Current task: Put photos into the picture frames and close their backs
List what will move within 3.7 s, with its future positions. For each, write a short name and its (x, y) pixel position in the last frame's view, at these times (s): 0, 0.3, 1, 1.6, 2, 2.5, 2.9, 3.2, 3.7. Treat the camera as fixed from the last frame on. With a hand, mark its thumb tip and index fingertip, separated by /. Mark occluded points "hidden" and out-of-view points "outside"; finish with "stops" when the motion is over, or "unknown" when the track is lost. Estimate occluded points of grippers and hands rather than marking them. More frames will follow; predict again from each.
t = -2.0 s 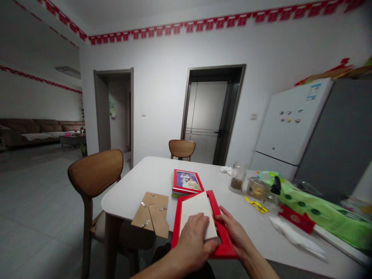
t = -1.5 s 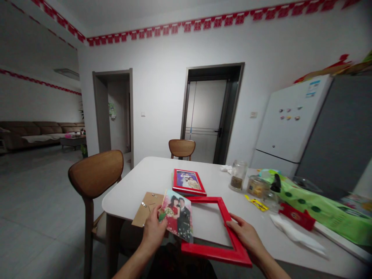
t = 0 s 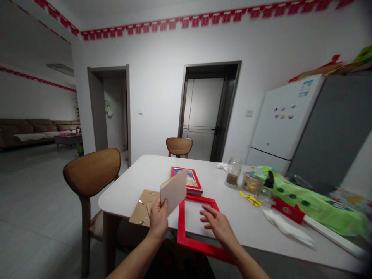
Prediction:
red picture frame: (202, 225) (202, 225) (203, 225) (200, 225) (196, 222) stops
photo of couple in red dress and dark suit: (174, 192) (194, 207) (202, 218) (199, 219) (192, 219) (195, 215) (195, 215) hidden hidden
brown frame backing board: (145, 208) (145, 208) (145, 208) (145, 208) (145, 208) (150, 206) (167, 206) (194, 218) (193, 216)
left hand: (168, 199)/(171, 195) (186, 212)/(185, 207) (193, 255)/(195, 231) (192, 256)/(197, 243) (183, 252)/(187, 233) (138, 223)/(145, 210) (161, 223)/(166, 210) (189, 236)/(191, 223) (190, 251)/(191, 237)
right hand: (204, 210)/(202, 208) (207, 211)/(204, 204) (212, 212)/(205, 210) (209, 212)/(207, 213) (207, 215)/(208, 209) (156, 223)/(160, 213) (183, 220)/(181, 211) (211, 234)/(207, 225) (201, 238)/(196, 229)

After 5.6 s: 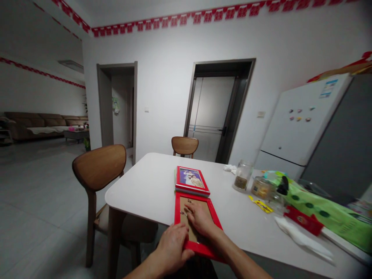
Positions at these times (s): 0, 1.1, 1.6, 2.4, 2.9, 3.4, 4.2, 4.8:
red picture frame: (199, 222) (207, 218) (245, 219) (254, 220) (250, 221) stops
photo of couple in red dress and dark suit: hidden hidden (245, 217) (254, 219) (250, 221) stops
brown frame backing board: (196, 220) (205, 216) hidden hidden hidden hidden hidden hidden
red picture frame: (192, 179) (192, 179) (192, 179) (192, 179) (191, 177) (191, 187) (194, 221) (196, 224)
purple wedding photo with cream back: (192, 178) (192, 178) (192, 178) (192, 178) (191, 176) (191, 186) hidden hidden
left hand: (193, 254)/(191, 233) (211, 251)/(211, 228) (226, 218)/(214, 201) (240, 237)/(238, 225) (192, 199)/(187, 192) (185, 188)/(184, 189) (218, 255)/(222, 241) (179, 221)/(177, 205)

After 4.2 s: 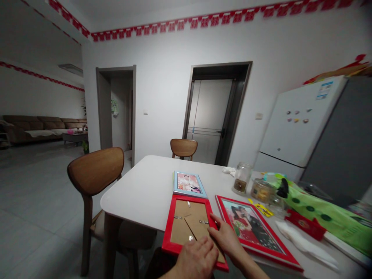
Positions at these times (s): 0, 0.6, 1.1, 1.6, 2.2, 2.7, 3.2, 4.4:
red picture frame: (192, 228) (194, 230) (193, 228) (192, 229) (194, 230) (194, 229) (193, 230) (198, 223)
brown frame backing board: (191, 225) (193, 228) (190, 225) (187, 227) (188, 225) (189, 226) (187, 224) (144, 211)
left hand: (217, 266)/(222, 250) (176, 228)/(175, 211) (175, 226)/(175, 211) (175, 227)/(176, 211) (174, 227)/(176, 211) (174, 227)/(175, 211) (178, 223)/(178, 211) (186, 230)/(182, 207)
right hand: (210, 226)/(207, 210) (208, 224)/(204, 223) (183, 217)/(181, 216) (186, 209)/(185, 206) (197, 244)/(187, 236) (192, 239)/(187, 233) (195, 224)/(189, 213) (211, 214)/(215, 203)

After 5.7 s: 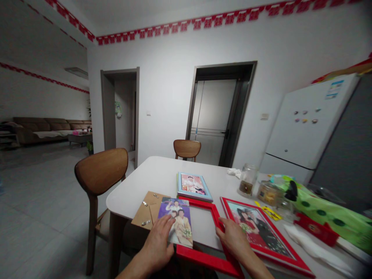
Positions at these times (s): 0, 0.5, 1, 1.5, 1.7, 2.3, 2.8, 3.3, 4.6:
purple wedding photo with cream back: (176, 221) (178, 193) (209, 227) (203, 226) (201, 226) (203, 223) (203, 223) hidden hidden
brown frame backing board: (150, 210) (150, 210) (150, 210) (150, 210) (150, 210) (154, 212) (169, 208) (203, 226) (204, 228)
left hand: (168, 244)/(175, 220) (171, 201)/(175, 196) (186, 228)/(184, 212) (195, 263)/(196, 240) (195, 266)/(198, 245) (139, 232)/(147, 211) (161, 226)/(164, 210) (194, 246)/(194, 232) (198, 263)/(192, 230)
right hand: (220, 226)/(217, 222) (198, 217)/(196, 211) (221, 218)/(212, 212) (213, 215)/(205, 211) (211, 217)/(208, 216) (182, 219)/(181, 214) (180, 227)/(178, 215) (213, 247)/(210, 233) (217, 224)/(214, 228)

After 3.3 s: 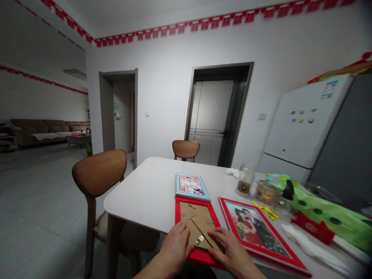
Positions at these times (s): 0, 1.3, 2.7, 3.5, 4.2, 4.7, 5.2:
red picture frame: (200, 230) (200, 231) (198, 230) (197, 229) (201, 219) (234, 209) (259, 223)
purple wedding photo with cream back: hidden hidden hidden hidden hidden (234, 207) (258, 221)
brown frame backing board: (198, 226) (199, 228) (194, 224) (189, 224) (201, 214) hidden hidden
left hand: (191, 246)/(191, 232) (195, 263)/(189, 231) (194, 264)/(189, 231) (192, 270)/(188, 236) (198, 254)/(199, 229) (228, 215)/(217, 203) (239, 243)/(241, 227)
right hand: (210, 247)/(207, 233) (214, 224)/(211, 228) (186, 219)/(183, 222) (191, 203)/(193, 206) (224, 213)/(218, 209) (251, 218)/(245, 211) (278, 225)/(275, 224)

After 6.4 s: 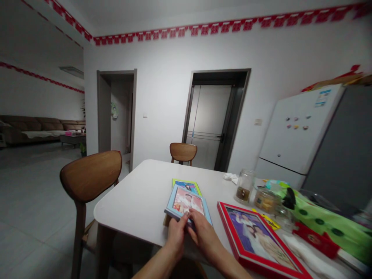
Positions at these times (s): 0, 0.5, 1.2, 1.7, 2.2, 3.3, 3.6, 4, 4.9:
light blue picture frame: (189, 205) (202, 227) (193, 242) (194, 241) (193, 242) (190, 243) (191, 245) (191, 243) (192, 249)
brown frame backing board: hidden (201, 224) (192, 237) (192, 238) (192, 239) (187, 240) (189, 242) (189, 239) (191, 235)
left hand: (187, 211)/(188, 210) (204, 260)/(214, 238) outside/(188, 253) outside/(187, 253) outside/(184, 263) outside/(184, 270) outside/(185, 266) outside/(182, 269) outside/(183, 248)
right hand: (189, 225)/(186, 214) (224, 219)/(213, 214) (213, 230)/(208, 226) (212, 246)/(207, 230) (206, 232)/(203, 232) (185, 218)/(183, 220) (189, 219)/(184, 215) (196, 254)/(187, 241) (199, 247)/(193, 229)

